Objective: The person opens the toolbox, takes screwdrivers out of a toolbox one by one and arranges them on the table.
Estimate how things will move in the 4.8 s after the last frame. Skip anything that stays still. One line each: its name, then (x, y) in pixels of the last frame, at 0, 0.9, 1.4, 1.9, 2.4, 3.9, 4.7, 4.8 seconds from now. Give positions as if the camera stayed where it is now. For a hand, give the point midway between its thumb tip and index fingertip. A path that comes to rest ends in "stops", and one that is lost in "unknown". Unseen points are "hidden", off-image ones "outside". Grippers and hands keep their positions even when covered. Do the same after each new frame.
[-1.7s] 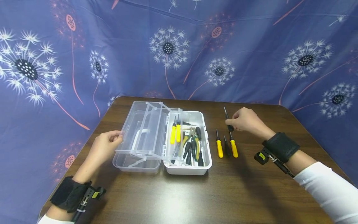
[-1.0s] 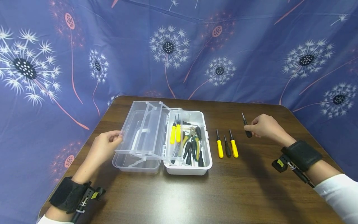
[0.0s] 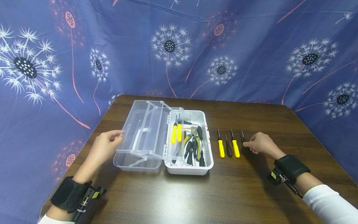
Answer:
right hand: (252, 150) (250, 152) (250, 152) (252, 149) (243, 136) (189, 128) (180, 131) (179, 132)

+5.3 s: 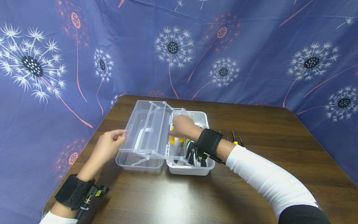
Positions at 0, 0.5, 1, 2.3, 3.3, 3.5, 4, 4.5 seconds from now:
yellow-handled screwdriver: (172, 133) (172, 131) (173, 129) (189, 123) (223, 122) (229, 122) (245, 124) (259, 127)
right hand: (176, 133) (175, 134) (175, 132) (196, 129) (231, 128) (237, 128) (252, 132) (265, 134)

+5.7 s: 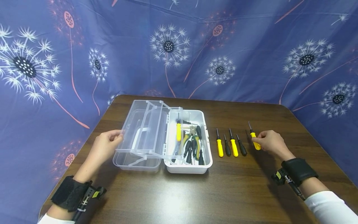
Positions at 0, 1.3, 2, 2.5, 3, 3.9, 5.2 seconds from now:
yellow-handled screwdriver: (254, 138) (249, 143) stops
right hand: (261, 144) (256, 150) (257, 143) (243, 133) (219, 127) (189, 128) (180, 130)

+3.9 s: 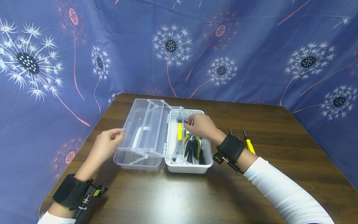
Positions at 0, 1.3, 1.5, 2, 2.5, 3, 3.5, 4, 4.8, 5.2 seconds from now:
yellow-handled screwdriver: (180, 128) (180, 128) (178, 134) (176, 133) (173, 133) (173, 132) (172, 127) (174, 125) (195, 122) (208, 122)
right hand: (190, 128) (181, 130) (180, 130) (179, 130) (174, 128) (173, 127) (173, 128) (176, 127) (197, 124) (211, 124)

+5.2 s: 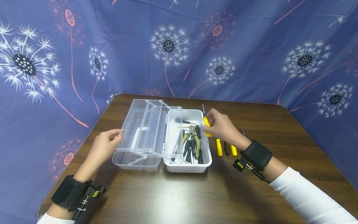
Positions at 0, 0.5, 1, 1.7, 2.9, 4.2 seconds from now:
yellow-handled screwdriver: (206, 122) (225, 123) (241, 124) (260, 125) (268, 134) (257, 144)
right hand: (209, 124) (230, 125) (246, 125) (264, 127) (272, 136) (261, 146)

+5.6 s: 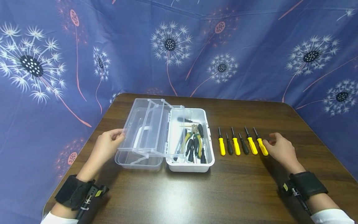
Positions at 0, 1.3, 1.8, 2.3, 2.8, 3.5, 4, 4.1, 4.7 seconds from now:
left hand: (126, 132) (126, 133) (126, 132) (126, 132) (124, 129) (127, 136) (129, 135) (129, 134) (123, 125)
right hand: (272, 139) (233, 149) (220, 149) (214, 149) stops

